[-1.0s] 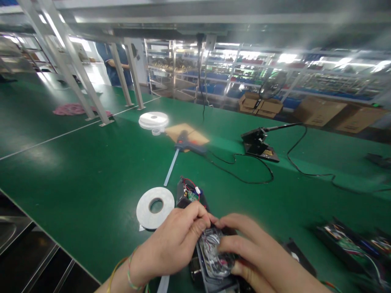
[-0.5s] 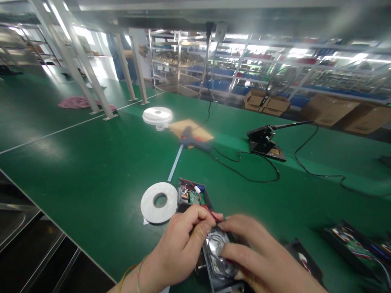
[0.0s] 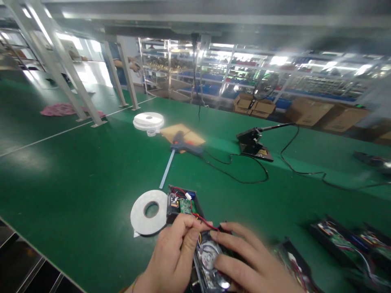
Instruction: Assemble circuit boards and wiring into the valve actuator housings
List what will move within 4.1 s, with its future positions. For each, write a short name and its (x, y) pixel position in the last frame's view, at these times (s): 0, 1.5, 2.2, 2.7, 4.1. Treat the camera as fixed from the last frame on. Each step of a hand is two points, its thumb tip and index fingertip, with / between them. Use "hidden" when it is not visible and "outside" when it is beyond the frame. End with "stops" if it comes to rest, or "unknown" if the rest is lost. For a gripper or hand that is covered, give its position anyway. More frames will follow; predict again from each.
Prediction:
black valve actuator housing with wired circuit board: (208, 256) (212, 267) (219, 273) stops
left hand: (196, 229)/(204, 231) outside/(214, 244) (220, 288)/(210, 245) (220, 281)/(212, 243) outside/(213, 250)
right hand: (228, 269)/(212, 262) (226, 264)/(210, 252) (252, 287)/(240, 284) outside/(219, 267) outside/(234, 287)

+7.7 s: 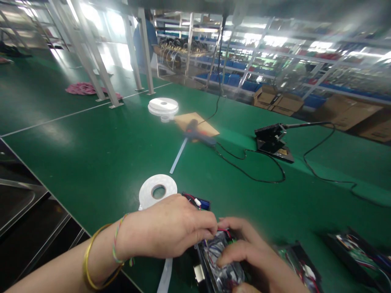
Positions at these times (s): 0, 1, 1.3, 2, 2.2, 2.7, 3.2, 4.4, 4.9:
black valve actuator housing with wired circuit board: (219, 259) (217, 264) (220, 265) (225, 266) (225, 265) (221, 257) (227, 259) (228, 224) (229, 222)
left hand: (209, 234)/(211, 241) (203, 225)/(204, 236) (201, 227)/(207, 235) (204, 233)/(208, 241) (202, 233)/(208, 240) (204, 236)/(209, 240) (209, 233)/(205, 214) (217, 219)/(205, 206) (221, 224)/(204, 204)
right hand: outside/(220, 272) outside/(221, 270) outside/(218, 268) outside/(221, 283) outside/(220, 277) (226, 291)/(216, 262) (223, 290)/(227, 232) (239, 215)/(233, 203) (240, 214)/(235, 203)

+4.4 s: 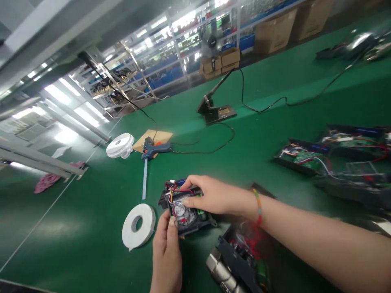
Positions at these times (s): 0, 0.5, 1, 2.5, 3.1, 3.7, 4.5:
black valve actuator housing with wired circuit board: (186, 212) (188, 209) (187, 209) (195, 203) stops
left hand: (172, 216)/(173, 208) (176, 218)/(172, 207) (175, 214)/(171, 207) (185, 207)/(187, 200) (181, 208)/(185, 193) (181, 207)/(188, 195) (181, 200)/(189, 194)
right hand: (184, 201)/(180, 193) (187, 198)/(182, 192) (185, 195)/(183, 193) (190, 190)/(189, 186) (190, 187)/(194, 185) stops

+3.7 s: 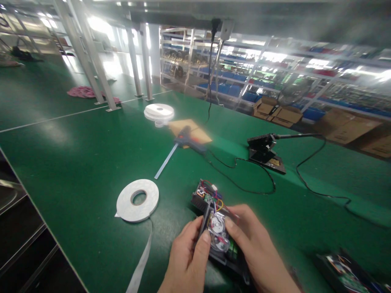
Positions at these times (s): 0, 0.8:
left hand: (207, 230)/(209, 216) (211, 223)/(211, 218)

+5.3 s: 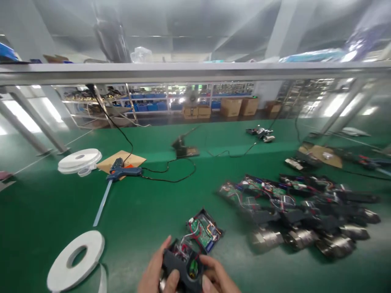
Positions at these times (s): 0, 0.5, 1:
black valve actuator housing with wired circuit board: (185, 262) (184, 247) (169, 243)
left hand: (171, 267)/(169, 241) (163, 227)/(166, 219) (159, 237)/(157, 206)

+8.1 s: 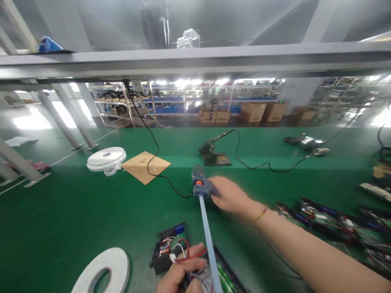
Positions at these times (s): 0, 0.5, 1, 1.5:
black valve actuator housing with wired circuit board: hidden hidden (206, 280) outside
blue hot glue gun: (202, 185) (151, 169) (148, 175) (148, 183)
right hand: (211, 195)/(206, 185) (153, 177)/(154, 172) (159, 187)/(160, 192) outside/(203, 287)

